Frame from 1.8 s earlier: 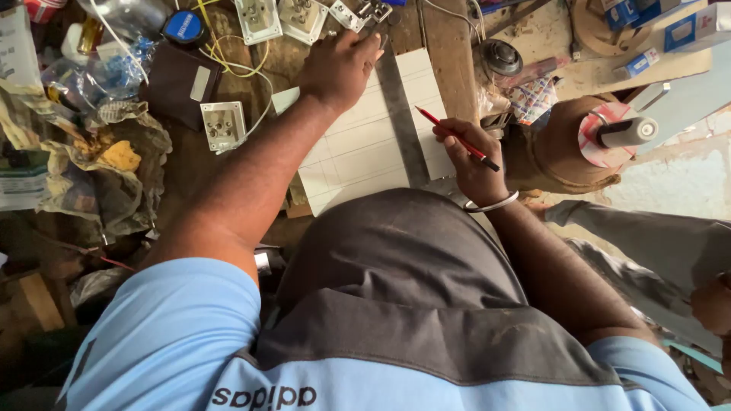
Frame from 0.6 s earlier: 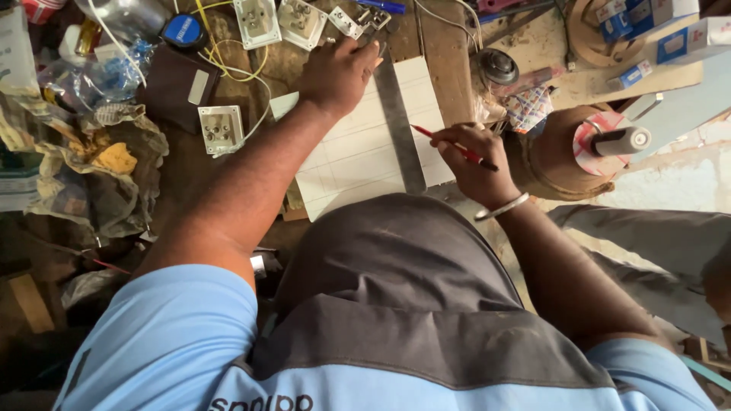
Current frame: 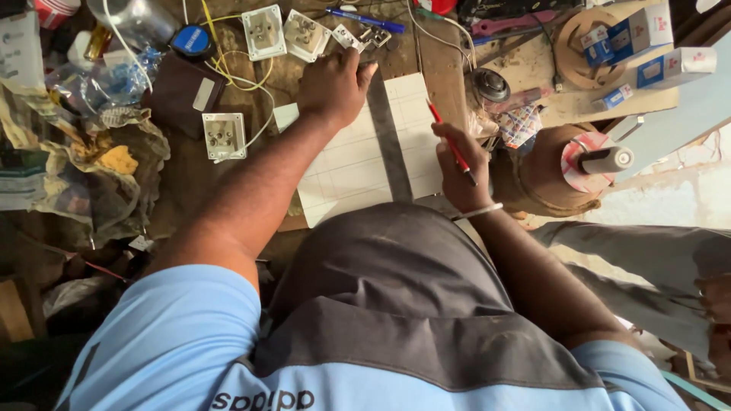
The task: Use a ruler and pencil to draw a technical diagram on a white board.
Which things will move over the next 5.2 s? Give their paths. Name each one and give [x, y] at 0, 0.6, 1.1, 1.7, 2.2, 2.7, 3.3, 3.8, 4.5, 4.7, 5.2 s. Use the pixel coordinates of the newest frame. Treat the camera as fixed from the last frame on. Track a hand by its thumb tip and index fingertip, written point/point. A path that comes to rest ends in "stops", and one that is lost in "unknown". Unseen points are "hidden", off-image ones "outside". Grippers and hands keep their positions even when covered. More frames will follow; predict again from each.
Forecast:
red pencil with black end: [451, 143] [441, 161] [442, 159] [422, 141] [449, 148] [427, 155] [426, 151] [426, 160] [419, 148] [406, 123] [430, 155]
steel try square ruler: [387, 137] [389, 134] [389, 136] [388, 134] [390, 139] [364, 141] [375, 138] [376, 138] [375, 136] [376, 135] [371, 138]
left hand: [374, 67]/[351, 64] [369, 67]/[353, 64] [369, 66]/[353, 65] [371, 66]/[357, 65] [372, 69]/[357, 72] [340, 71]/[329, 74] [352, 77]/[354, 67] [351, 81]/[348, 78] [346, 80]/[343, 85] [350, 79]/[348, 74] [349, 74]/[339, 68]
right hand: [442, 145]/[438, 128] [433, 158]/[427, 145] [435, 157]/[430, 145] [418, 148]/[414, 135] [441, 146]/[433, 131] [412, 163]/[410, 140] [413, 159]/[411, 138] [415, 158]/[409, 140] [407, 143]/[401, 137] [394, 122]/[390, 114] [418, 152]/[412, 140]

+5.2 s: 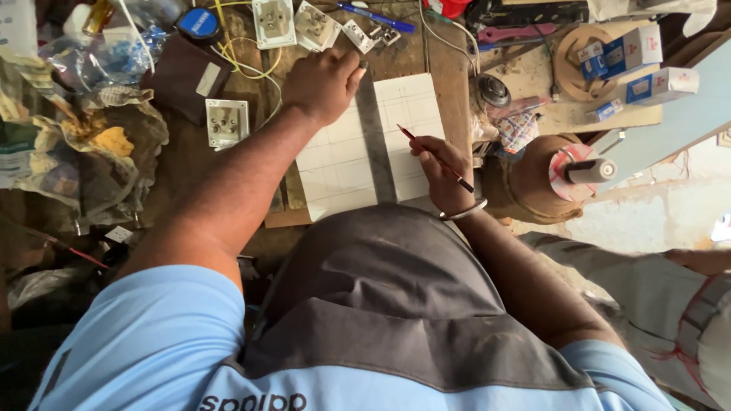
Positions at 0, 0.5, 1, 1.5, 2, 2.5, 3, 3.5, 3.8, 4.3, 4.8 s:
red pencil with black end: [435, 158] [431, 160] [427, 162] [424, 164] [434, 143] [430, 147] [424, 149] [416, 158] [412, 158] [430, 147] [429, 89]
steel try square ruler: [376, 137] [376, 138] [376, 139] [376, 137] [375, 137] [363, 138] [363, 138] [365, 139] [363, 139] stops
left hand: [360, 72]/[351, 65] [364, 74]/[351, 66] [365, 77]/[350, 70] [366, 76]/[352, 67] [363, 74]/[351, 68] [347, 62]/[328, 65] [351, 61]/[332, 67] [350, 62]/[332, 66] [351, 62]/[332, 67] [351, 62]/[330, 68] [338, 54]/[323, 56]
right hand: [424, 153]/[418, 142] [419, 154]/[415, 142] [413, 157]/[409, 148] [409, 160]/[405, 150] [414, 134]/[409, 133] [419, 141]/[412, 129] [409, 143]/[404, 132] [402, 154]/[396, 146] [397, 152]/[392, 146] [410, 139]/[406, 130] [419, 92]/[418, 65]

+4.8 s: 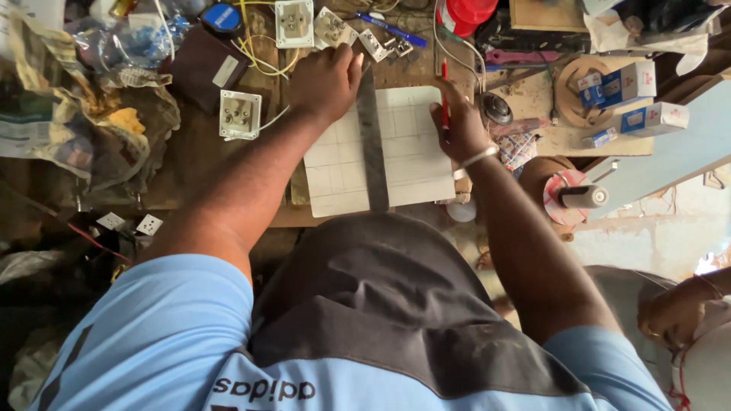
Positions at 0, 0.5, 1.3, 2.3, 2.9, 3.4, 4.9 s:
red pencil with black end: [444, 103] [498, 161] [491, 209] [473, 115] [437, 205] [446, 203] [448, 190]
steel try square ruler: [371, 142] [265, 159] [303, 100] [252, 149] [214, 106] [184, 98] [371, 139]
white board with pencil lines: [377, 151] [402, 147] [420, 144] [399, 141] [361, 156] [370, 149] [371, 129]
left hand: [359, 60]/[344, 61] [219, 86]/[249, 105] [329, 89]/[354, 128] [297, 143]/[316, 183] [245, 97]/[272, 134] [235, 112]/[252, 134] [347, 200]/[365, 190]
right hand: [434, 104]/[435, 78] [485, 154]/[485, 148] [480, 191]/[483, 188] [454, 154]/[463, 100] [414, 216]/[427, 190] [421, 210]/[436, 185] [419, 195]/[439, 171]

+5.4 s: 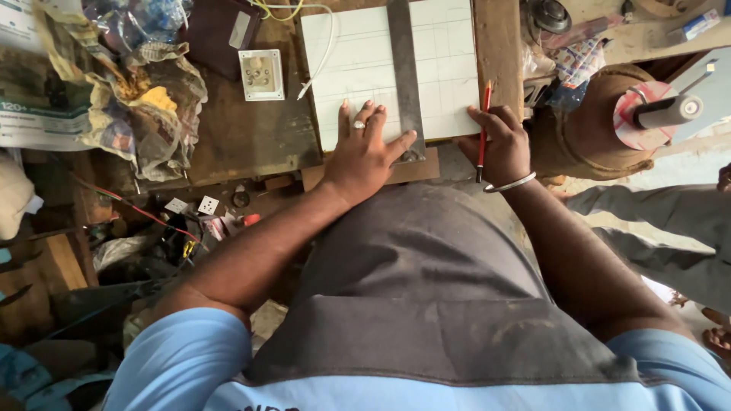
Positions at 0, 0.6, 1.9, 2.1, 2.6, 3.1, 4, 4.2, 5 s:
red pencil with black end: [483, 131] [502, 141] [456, 114] [486, 142] [518, 161] [669, 127] [542, 131] [557, 134] [505, 120]
steel try square ruler: [405, 78] [413, 71] [409, 74] [409, 70] [350, 66] [299, 137] [257, 138] [269, 99] [235, 145]
left hand: [391, 152]/[412, 134] [391, 146]/[412, 132] [389, 156]/[416, 132] [389, 155]/[414, 130] [334, 142]/[331, 114] [305, 208]/[311, 188] [287, 202]/[278, 163] [289, 171]/[280, 130] [350, 152]/[327, 130]
right hand: [461, 139]/[472, 109] [487, 133]/[480, 118] [441, 106]/[438, 102] [457, 142]/[453, 134] [499, 155]/[493, 144] [729, 149]/[662, 134] [540, 121]/[525, 130] [543, 121]/[528, 117] [491, 120]/[496, 100]

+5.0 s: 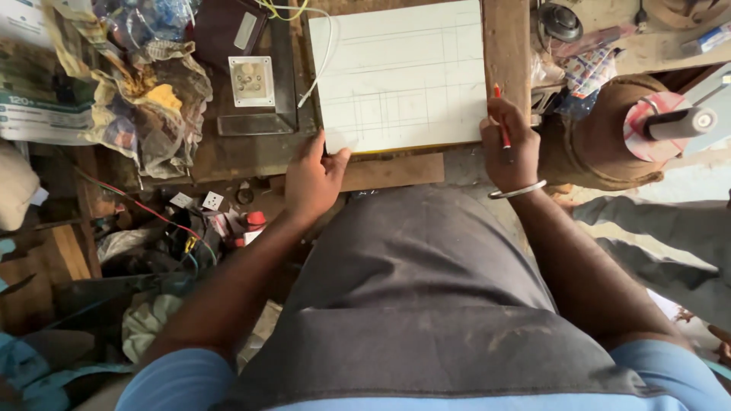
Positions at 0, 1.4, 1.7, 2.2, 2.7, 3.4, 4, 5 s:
red pencil with black end: [503, 122] [478, 91] [451, 96] [432, 106] [430, 116] stops
left hand: [348, 152]/[325, 129] [360, 163]/[349, 102] stops
right hand: [489, 122]/[494, 103] [450, 85]/[450, 74] [421, 93]/[423, 91] [401, 109]/[400, 105] [397, 117]/[397, 112] stops

